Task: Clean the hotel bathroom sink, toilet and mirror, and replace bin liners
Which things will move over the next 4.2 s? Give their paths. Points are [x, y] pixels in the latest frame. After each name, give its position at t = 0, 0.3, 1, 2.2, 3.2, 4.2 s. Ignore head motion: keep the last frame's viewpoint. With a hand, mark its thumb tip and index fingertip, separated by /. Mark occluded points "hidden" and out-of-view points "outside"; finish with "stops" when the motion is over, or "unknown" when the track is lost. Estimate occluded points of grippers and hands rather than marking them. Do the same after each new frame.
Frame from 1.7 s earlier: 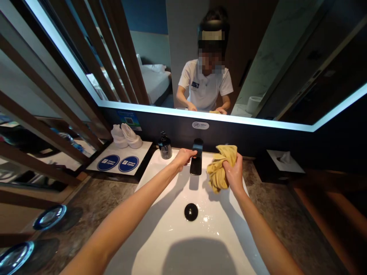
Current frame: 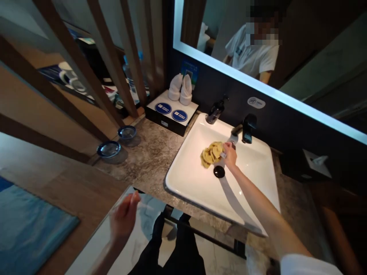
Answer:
yellow cleaning cloth: [212, 154] [182, 173] [253, 211] [223, 219] [303, 233] [202, 142]
left hand: [136, 198]/[137, 203] [94, 253]/[96, 256] [105, 245]/[103, 256] [146, 218]/[139, 227] [163, 172]/[161, 171] [172, 164]/[172, 166]
right hand: [215, 156]/[214, 150] [189, 157]/[188, 153] [243, 201]/[241, 202] [183, 205]/[186, 201] [309, 228]/[306, 222] [204, 139]/[204, 136]

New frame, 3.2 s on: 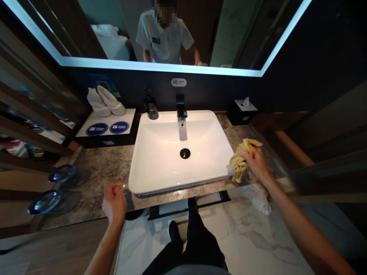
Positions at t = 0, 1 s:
yellow cleaning cloth: [242, 157] [155, 139]
left hand: [120, 185]/[121, 186] [126, 173]/[130, 175]
right hand: [242, 152]/[243, 149] [155, 135]/[155, 132]

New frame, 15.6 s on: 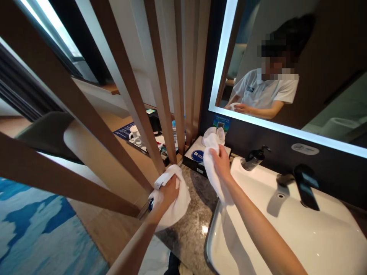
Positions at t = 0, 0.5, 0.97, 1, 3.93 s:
white towel: [174, 197] [175, 192] [175, 188] [175, 188] hidden
white towel: [214, 162] [198, 167] [201, 166] [204, 165] [324, 252]
right hand: [211, 151]/[211, 147] [194, 153]/[196, 153] [197, 153]/[197, 151] [198, 154]/[198, 151] [298, 265]/[291, 247]

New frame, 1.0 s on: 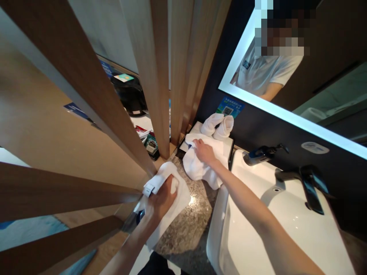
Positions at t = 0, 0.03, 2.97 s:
white towel: [202, 163] [205, 162] outside
right hand: [196, 147]/[196, 143] [198, 148]/[198, 144] outside

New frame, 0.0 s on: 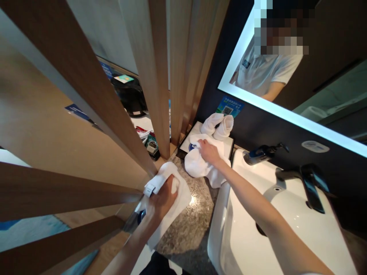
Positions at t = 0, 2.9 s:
white towel: [205, 162] outside
right hand: [198, 148]/[198, 144] outside

